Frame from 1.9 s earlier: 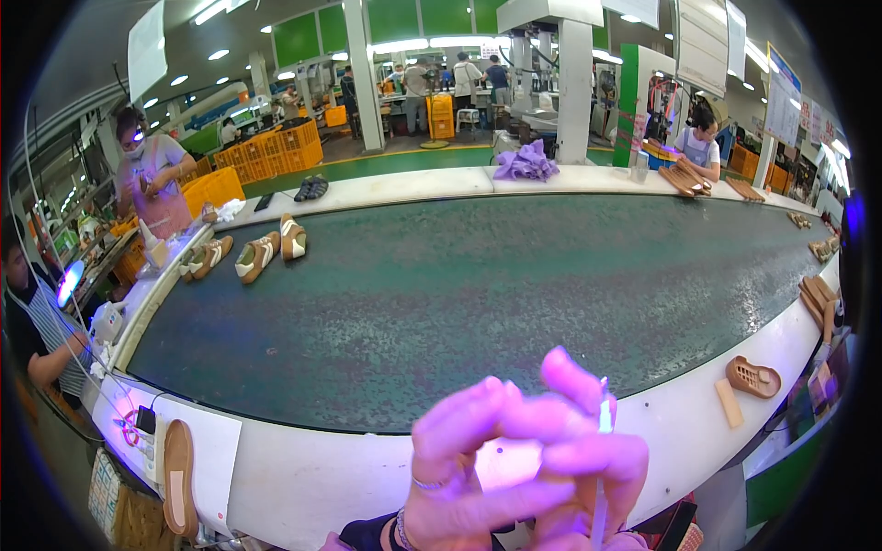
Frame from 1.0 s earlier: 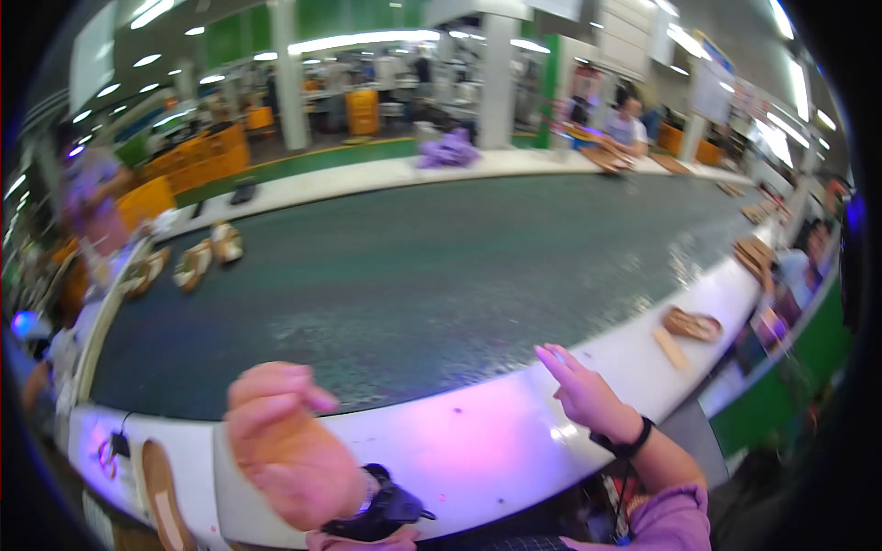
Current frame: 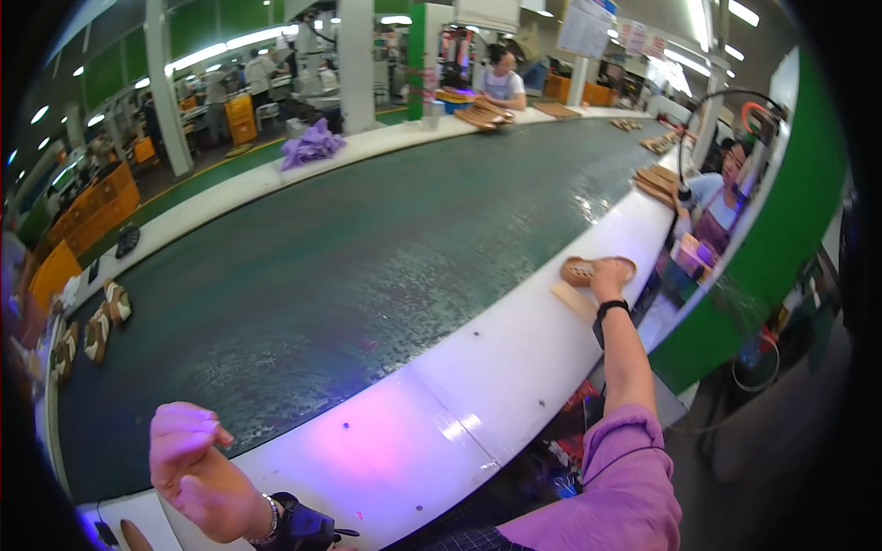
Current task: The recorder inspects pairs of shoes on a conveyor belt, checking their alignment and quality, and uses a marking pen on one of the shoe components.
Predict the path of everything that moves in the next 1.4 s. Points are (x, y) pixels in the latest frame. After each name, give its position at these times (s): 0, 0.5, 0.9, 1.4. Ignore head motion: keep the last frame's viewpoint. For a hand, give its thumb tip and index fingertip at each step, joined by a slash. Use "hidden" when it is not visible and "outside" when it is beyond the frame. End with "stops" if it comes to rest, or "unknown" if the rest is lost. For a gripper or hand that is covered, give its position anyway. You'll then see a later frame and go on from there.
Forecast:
left hand: (189, 488)/(201, 438) (234, 454)/(247, 419) (249, 456)/(260, 420) (224, 482)/(235, 438)
right hand: (594, 268)/(590, 267) (595, 269)/(594, 266) (576, 226)/(580, 247) (778, 447)/(753, 412)

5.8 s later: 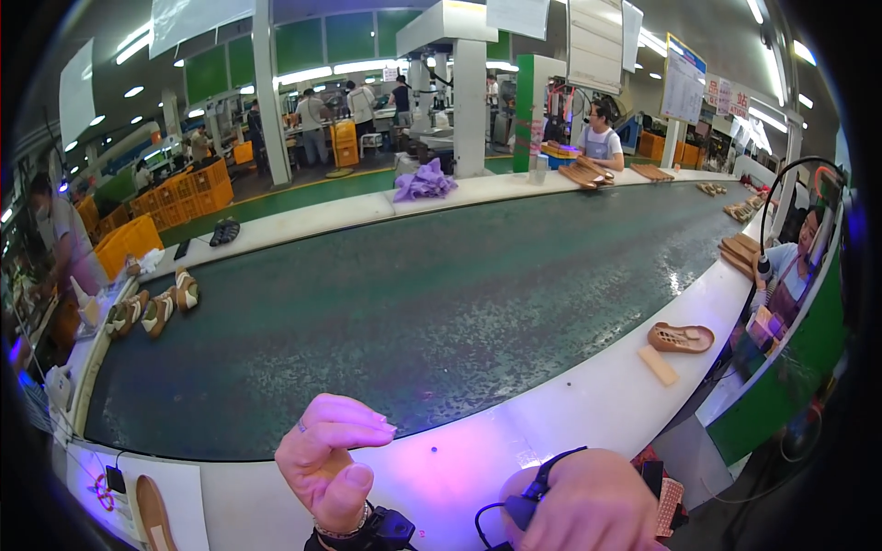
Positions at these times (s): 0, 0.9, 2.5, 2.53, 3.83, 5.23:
left hand: (366, 470)/(378, 437) (357, 468)/(369, 432) (382, 454)/(391, 419) (375, 453)/(385, 420) (386, 441)/(401, 411) (420, 405)/(425, 388)
right hand: outside outside outside outside outside (552, 550)/outside

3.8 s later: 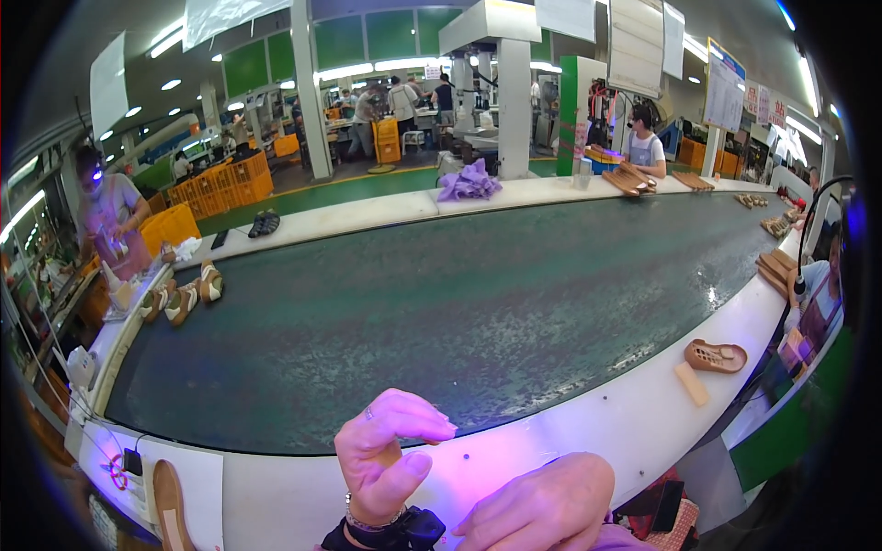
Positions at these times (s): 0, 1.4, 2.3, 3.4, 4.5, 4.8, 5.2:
left hand: (425, 461)/(442, 428) (461, 422)/(468, 404) (465, 425)/(471, 403) (476, 423)/(483, 408) (469, 416)/(475, 403) (476, 417)/(483, 403) (478, 417)/(485, 401)

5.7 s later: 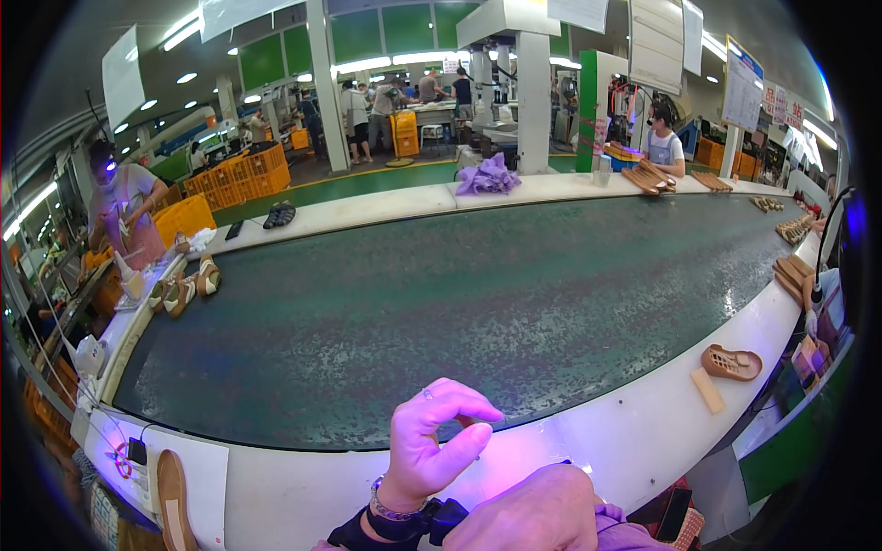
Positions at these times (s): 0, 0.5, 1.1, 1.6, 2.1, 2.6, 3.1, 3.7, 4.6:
right hand: outside outside outside outside outside/(433, 519) (411, 483)/(383, 404) (391, 489)/(396, 405) (398, 466)/(411, 399) outside

